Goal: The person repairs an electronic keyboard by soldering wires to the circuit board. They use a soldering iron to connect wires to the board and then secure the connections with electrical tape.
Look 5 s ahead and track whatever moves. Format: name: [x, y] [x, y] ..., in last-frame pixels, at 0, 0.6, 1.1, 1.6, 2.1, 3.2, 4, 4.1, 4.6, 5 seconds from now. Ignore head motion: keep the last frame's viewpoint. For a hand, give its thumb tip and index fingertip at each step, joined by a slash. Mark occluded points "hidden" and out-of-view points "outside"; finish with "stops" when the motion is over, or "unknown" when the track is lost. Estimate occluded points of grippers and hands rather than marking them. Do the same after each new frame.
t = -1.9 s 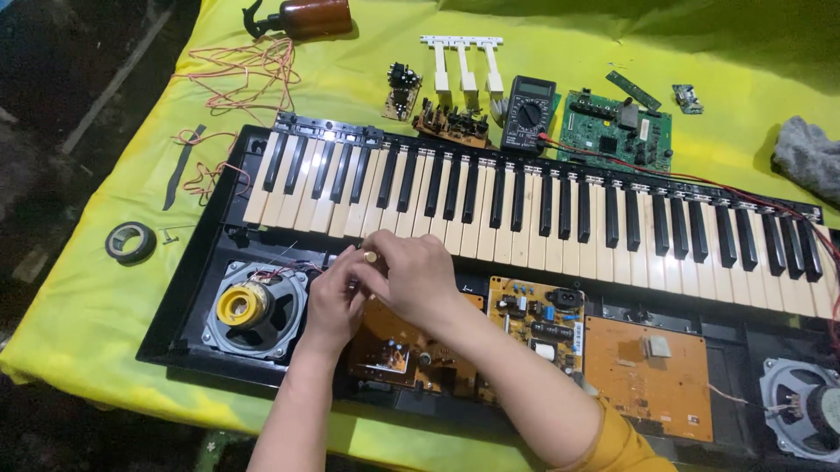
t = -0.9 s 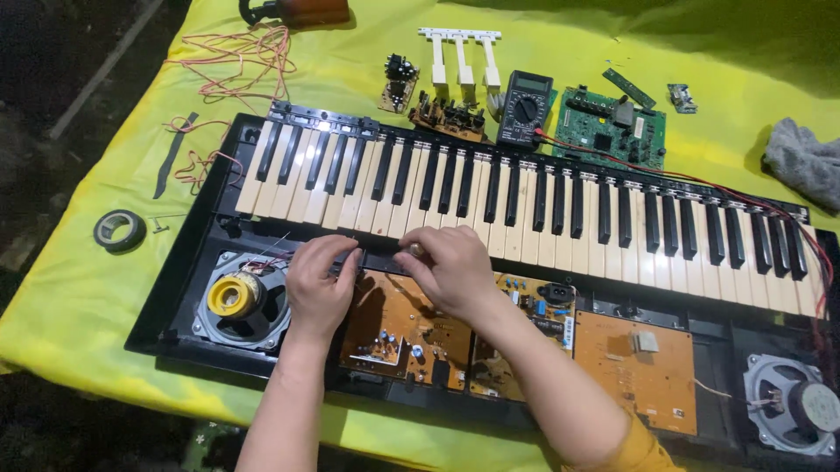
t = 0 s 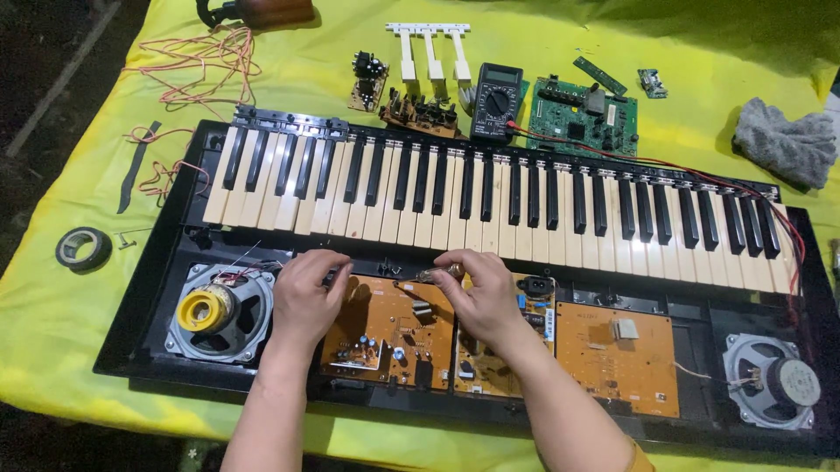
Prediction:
small screwdriver with yellow cap: [444, 274] [443, 272] [442, 273] [442, 273] [439, 274] [412, 259] [425, 267] [424, 267] [418, 270] [419, 278]
left hand: [347, 264]/[348, 261] [351, 268]/[351, 263] [352, 268]/[353, 265] [355, 272]/[356, 268] [375, 282]/[379, 276] [392, 289]/[393, 284] stops
right hand: [435, 270]/[438, 263] [435, 270]/[438, 261] [435, 271]/[437, 262] [436, 270]/[440, 264] [433, 271]/[437, 265] [402, 269]/[402, 256] [407, 273]/[411, 263] [406, 273]/[409, 264] [400, 274]/[409, 267] [393, 279]/[409, 272]

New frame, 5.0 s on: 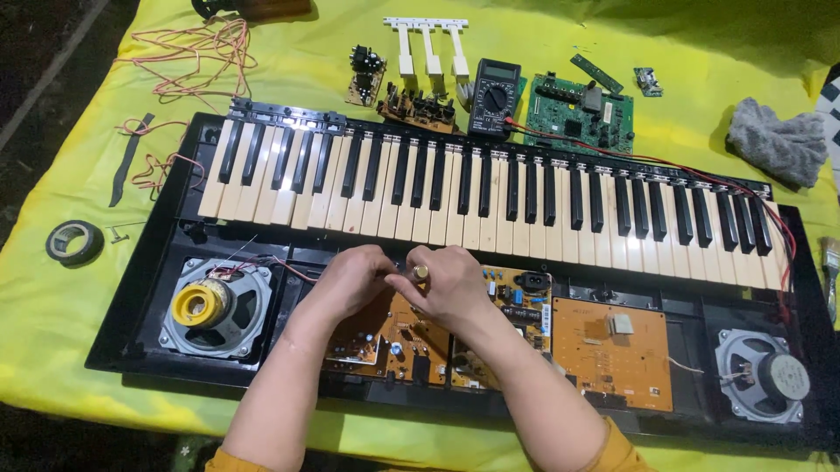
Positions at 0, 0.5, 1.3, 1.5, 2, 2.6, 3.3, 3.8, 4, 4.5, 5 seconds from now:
left hand: [387, 284]/[391, 282] [392, 286]/[394, 282] [389, 286]/[393, 283] [387, 286]/[390, 283] [398, 289]/[399, 276] [401, 283]/[402, 276] [409, 283]/[409, 274] [410, 283]/[402, 280] [408, 282]/[409, 276] [412, 283]/[408, 273] [421, 277]/[406, 268]
right hand: [393, 274]/[409, 267] [400, 275]/[399, 265] [395, 273]/[402, 266] [396, 272]/[408, 263] [397, 272]/[406, 265] [400, 277]/[387, 263] [407, 274]/[393, 263] [401, 280]/[389, 265] [409, 276]/[396, 262] [408, 276]/[396, 265] [400, 270]/[407, 258]

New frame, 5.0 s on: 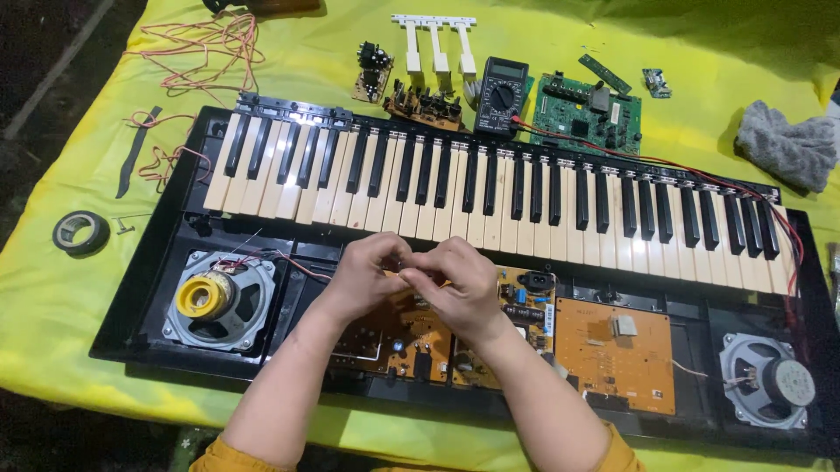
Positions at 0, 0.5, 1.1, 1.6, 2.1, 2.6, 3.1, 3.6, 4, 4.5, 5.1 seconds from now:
small screwdriver with yellow cap: [412, 268] [416, 266] [416, 274] [403, 266] [403, 263] [415, 266] [429, 295] [429, 358] [422, 362] [387, 399] [391, 385]
left hand: [425, 276]/[410, 266] [408, 280]/[416, 265] [416, 284]/[413, 270] [416, 288]/[415, 266] [413, 281]/[405, 271] [407, 281]/[412, 256] [338, 315]/[337, 301] [340, 333]/[338, 323] [348, 335]/[345, 323] [406, 400]/[394, 376] [414, 398]/[410, 379]
right hand: [404, 269]/[411, 256] [410, 269]/[406, 253] [394, 275]/[406, 254] [402, 263]/[410, 256] [398, 261]/[415, 256] [409, 268]/[413, 258] [412, 296]/[417, 297] [408, 365]/[416, 354] [404, 369]/[415, 360] [371, 401]/[401, 391] [392, 389]/[411, 376]

